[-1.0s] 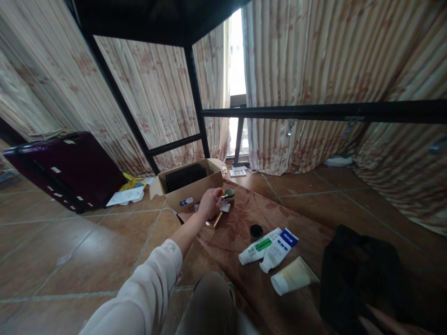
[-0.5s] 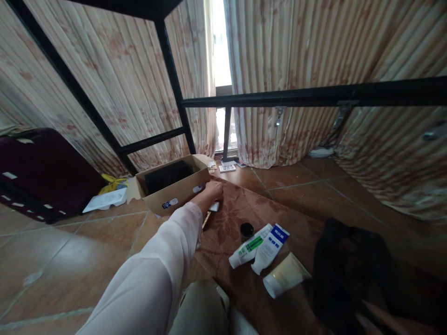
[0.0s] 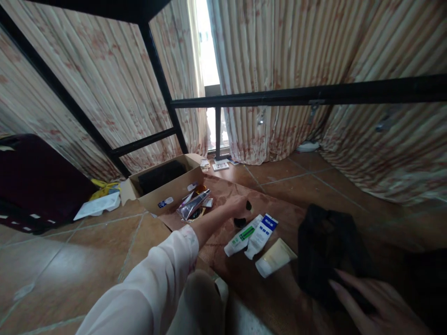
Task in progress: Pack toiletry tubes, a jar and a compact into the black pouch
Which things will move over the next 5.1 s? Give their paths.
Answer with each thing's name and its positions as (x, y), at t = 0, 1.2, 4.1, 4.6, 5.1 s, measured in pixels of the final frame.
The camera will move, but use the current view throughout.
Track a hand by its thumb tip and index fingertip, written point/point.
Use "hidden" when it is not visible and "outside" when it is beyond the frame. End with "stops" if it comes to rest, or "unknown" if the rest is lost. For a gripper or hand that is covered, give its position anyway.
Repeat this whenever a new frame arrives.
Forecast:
white and green tube: (242, 236) (256, 230) (247, 239) (247, 239) (257, 220)
shiny silver tube: (198, 200) (198, 200) (213, 204) (202, 198) (204, 197)
left hand: (251, 213)/(248, 204) (275, 271)/(252, 236) (204, 212)/(207, 213) (188, 205)/(179, 204) (251, 218)/(248, 210)

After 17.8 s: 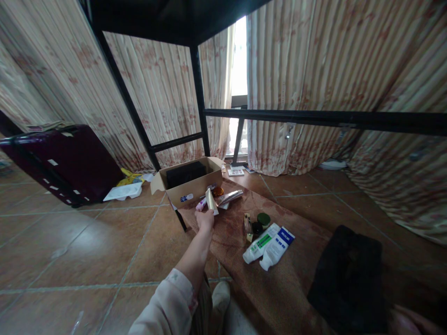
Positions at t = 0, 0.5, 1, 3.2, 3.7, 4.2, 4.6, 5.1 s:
gold square compact: (248, 227) (248, 227) (248, 227) (246, 219) (247, 219) (236, 216) (234, 204) (237, 206)

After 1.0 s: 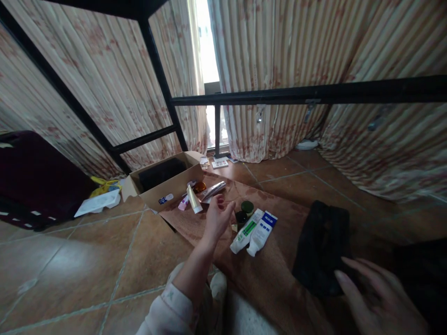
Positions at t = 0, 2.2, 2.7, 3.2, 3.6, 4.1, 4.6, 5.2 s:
cream tube with white cap: (193, 199) (193, 199) (193, 199) (193, 199) (193, 199) (191, 191) (190, 193) (210, 191)
gold square compact: (235, 223) (228, 212) (228, 212) (216, 211) (213, 199) stops
left hand: (234, 204)/(225, 196) (230, 219)/(226, 213) (230, 219)/(228, 212) (217, 213)/(214, 208) (212, 200)/(210, 194) (198, 196)/(189, 189) (198, 200)/(189, 198) (216, 193)/(216, 198)

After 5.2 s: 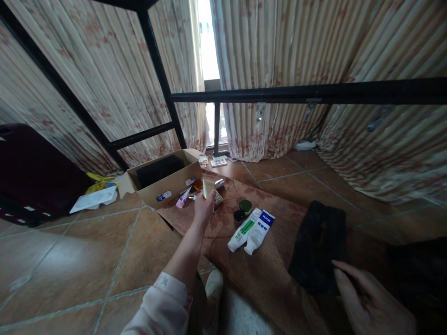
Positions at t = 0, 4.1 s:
cream tube with white cap: (208, 189) (232, 221)
left hand: (214, 191)/(214, 196) (196, 206)/(193, 201)

